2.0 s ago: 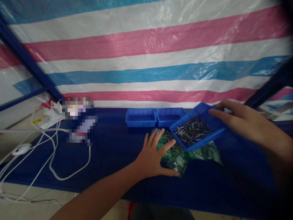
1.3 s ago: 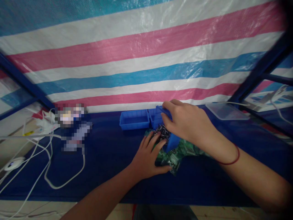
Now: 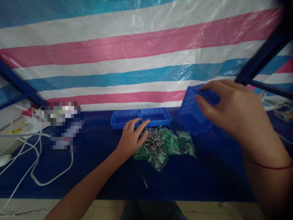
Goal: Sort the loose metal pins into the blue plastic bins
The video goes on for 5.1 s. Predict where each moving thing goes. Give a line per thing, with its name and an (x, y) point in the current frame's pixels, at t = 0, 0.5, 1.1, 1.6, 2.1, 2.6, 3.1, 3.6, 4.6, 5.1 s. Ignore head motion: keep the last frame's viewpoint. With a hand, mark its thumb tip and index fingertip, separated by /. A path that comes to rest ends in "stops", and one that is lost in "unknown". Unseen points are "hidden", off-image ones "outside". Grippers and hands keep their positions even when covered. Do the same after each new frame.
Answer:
blue plastic bin: (197, 110) (187, 114) (185, 118) (187, 118) stops
left hand: (148, 134)/(149, 121) (146, 123)/(145, 121) (144, 125)/(144, 123) (144, 125)/(144, 123) (144, 125)/(144, 123) (144, 126)/(144, 123) (143, 126)/(145, 121) (143, 126)/(144, 123) (156, 168)/(157, 148) (157, 168)/(155, 142)
right hand: (201, 97)/(200, 90) (201, 110)/(200, 110) (199, 113)/(197, 113) (165, 152)/(159, 133) (152, 197)/(140, 178) (151, 180)/(145, 177) (151, 172)/(149, 171) (148, 165)/(147, 167) (164, 157)/(159, 142) (164, 153)/(161, 138)

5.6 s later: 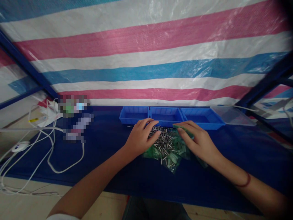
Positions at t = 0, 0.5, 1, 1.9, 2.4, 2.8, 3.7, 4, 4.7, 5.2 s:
small green bag of pins: (179, 128) (161, 127) (162, 129) (148, 114) (141, 119) stops
small green bag of pins: hidden hidden hidden hidden hidden hidden hidden hidden (161, 139) (165, 135)
left hand: (161, 134)/(160, 123) (154, 129)/(155, 133) (154, 129)/(156, 132) (141, 117)/(141, 114) (136, 117)/(135, 118) (158, 142)/(158, 132) (158, 137)/(160, 134) (155, 130)/(159, 128) (176, 183)/(174, 178) (160, 136)/(160, 129)
right hand: (179, 131)/(173, 127) (170, 129)/(170, 134) (170, 127)/(169, 130) (176, 124)/(174, 122) (165, 151)/(162, 138) (171, 137)/(165, 135) (157, 154)/(156, 151) (159, 148)/(158, 147) (166, 135)/(165, 139) (169, 131)/(166, 133)

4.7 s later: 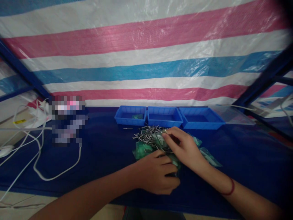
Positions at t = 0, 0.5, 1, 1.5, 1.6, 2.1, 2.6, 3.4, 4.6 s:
small green bag of pins: (159, 140) (164, 134) (160, 131) (160, 128) (161, 128) (158, 130) (120, 106) hidden (126, 116)
small green bag of pins: (143, 149) (143, 149) (143, 149) (143, 149) (143, 149) (143, 149) (143, 149) (140, 148) (154, 129)
left hand: (178, 190)/(174, 184) (158, 136)/(158, 128) (152, 132)/(153, 136) (153, 131)/(154, 133) (152, 130)/(155, 130) (152, 133)/(153, 130) (115, 108)/(114, 105) (141, 123)/(142, 123) (148, 130)/(149, 133)
right hand: (165, 135)/(164, 140) (168, 130)/(165, 133) (168, 130)/(167, 132) (170, 128)/(170, 129) (170, 128)/(170, 129) (167, 133)/(168, 131) (171, 129)/(171, 125) (148, 157)/(145, 152) (165, 132)/(164, 138)

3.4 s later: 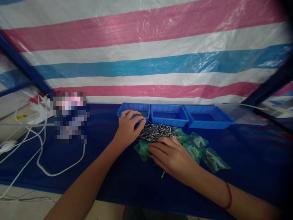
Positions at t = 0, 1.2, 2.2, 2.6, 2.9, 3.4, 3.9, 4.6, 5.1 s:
small green bag of pins: (145, 148) (161, 128) (155, 122) (136, 114) (136, 114) (136, 114) (136, 114) (136, 114) hidden
small green bag of pins: hidden (150, 144) (150, 144) (150, 144) (145, 149) (164, 135) (163, 128) (162, 131) (137, 109)
left hand: (144, 121)/(146, 121) (153, 129)/(153, 131) (146, 121)/(145, 119) (132, 113)/(130, 111) (136, 116)/(135, 113) (162, 137)/(160, 136) (156, 130)/(154, 133) (155, 129)/(156, 128) (130, 110)/(131, 108)
right hand: (152, 156)/(148, 151) (172, 130)/(170, 137) (170, 136)/(171, 124) (151, 162)/(144, 150) (154, 155)/(147, 151) (173, 137)/(168, 130) (173, 132)/(170, 136) (172, 132)/(169, 130) (158, 153)/(152, 149)

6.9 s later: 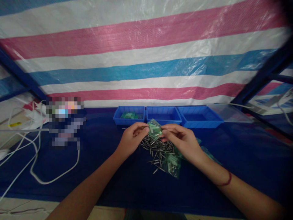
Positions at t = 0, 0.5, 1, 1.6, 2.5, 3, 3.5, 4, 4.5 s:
small green bag of pins: (154, 130) (132, 111) (132, 116) (132, 116) (132, 116) (132, 116) (132, 116) hidden hidden
small green bag of pins: (175, 136) (175, 136) (175, 136) (175, 133) (163, 133) (158, 129) (156, 132) (127, 115) (130, 116)
left hand: (149, 130)/(149, 128) (128, 114)/(127, 112) (135, 121)/(135, 120) (151, 134)/(153, 131) (155, 136)/(154, 140) (150, 131)/(153, 132) (152, 134)/(152, 127) (124, 116)/(123, 113) (131, 120)/(131, 118)
right hand: (163, 132)/(161, 129) (169, 129)/(167, 125) (188, 125)/(187, 127) (181, 132)/(185, 137) (172, 130)/(172, 134) (170, 130)/(167, 130) (166, 135)/(165, 132) (181, 123)/(180, 125) (185, 141)/(189, 137)

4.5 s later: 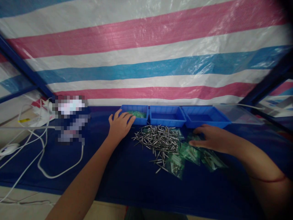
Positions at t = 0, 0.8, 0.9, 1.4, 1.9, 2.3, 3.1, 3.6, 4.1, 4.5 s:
small green bag of pins: (195, 139) (170, 136) (166, 133) (167, 134) (164, 131) (164, 132) (133, 114) stops
small green bag of pins: (190, 153) (190, 153) (190, 153) (190, 153) (190, 153) (190, 153) (190, 153) (186, 148) (185, 137) (175, 132)
left hand: (134, 118)/(134, 117) (163, 141)/(162, 146) (159, 137)/(159, 142) (161, 139)/(159, 144) (159, 136)/(159, 138) (158, 135)/(159, 131) (135, 118)/(133, 117) (175, 175)/(175, 151) (179, 179)/(179, 163) (168, 148)/(167, 135)
right hand: (190, 141)/(193, 138) (173, 136)/(170, 128) (174, 133)/(171, 129) (174, 133)/(173, 131) (174, 129)/(170, 130) (172, 132)/(172, 132) (176, 152)/(182, 154) (182, 156)/(176, 147) (185, 135)/(183, 135) (184, 128)/(183, 126)

